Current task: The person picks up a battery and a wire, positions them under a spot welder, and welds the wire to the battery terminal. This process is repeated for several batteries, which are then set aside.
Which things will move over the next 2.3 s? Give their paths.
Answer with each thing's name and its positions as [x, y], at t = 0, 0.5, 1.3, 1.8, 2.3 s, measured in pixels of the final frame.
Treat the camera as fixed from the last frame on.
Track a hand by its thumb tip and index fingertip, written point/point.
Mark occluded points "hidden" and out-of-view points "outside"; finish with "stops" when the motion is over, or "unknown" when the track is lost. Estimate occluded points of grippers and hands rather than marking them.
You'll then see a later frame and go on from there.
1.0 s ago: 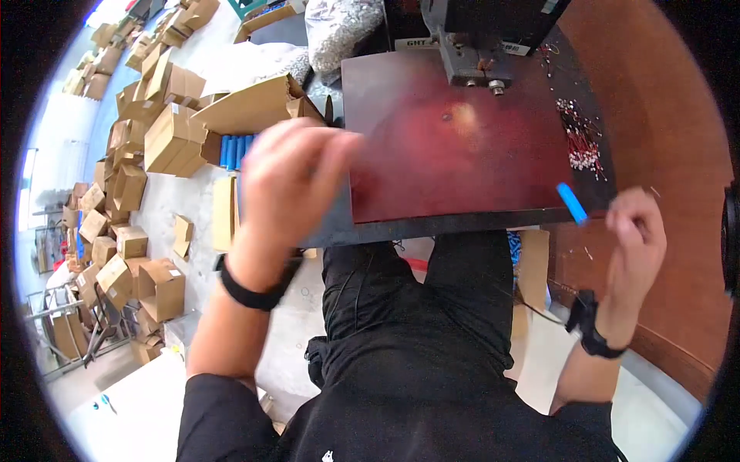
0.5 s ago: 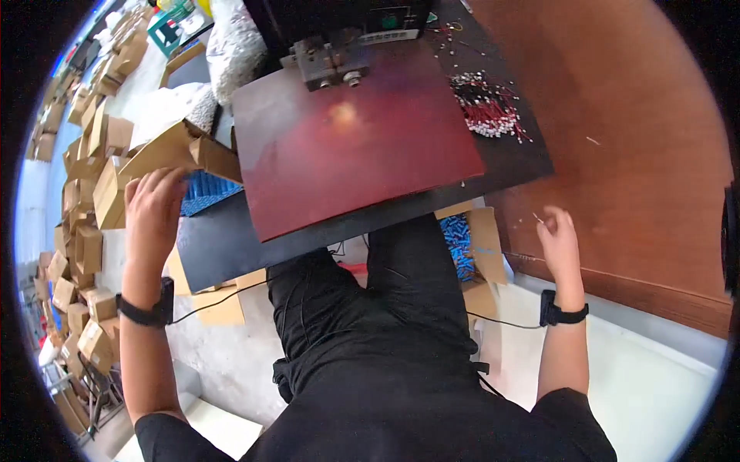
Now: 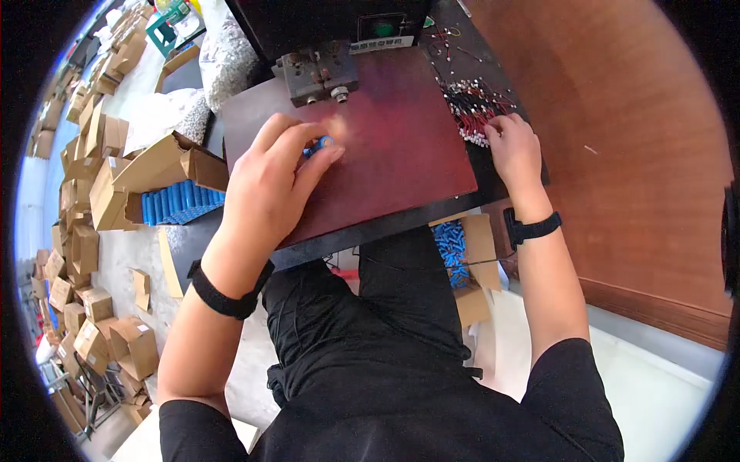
blue cylindrical battery: [317, 146] [330, 130] [317, 126] [314, 133] [332, 122]
short red wire: hidden [557, 105] [404, 118] [411, 150] [425, 164]
left hand: [334, 154]/[320, 138] [334, 148]/[329, 125] [320, 139]/[316, 114] [318, 148]/[308, 122] [334, 138]/[320, 119]
right hand: [487, 129]/[494, 127] [562, 111]/[565, 113] [429, 125]/[431, 126] [435, 154]/[439, 150] [441, 175]/[454, 163]

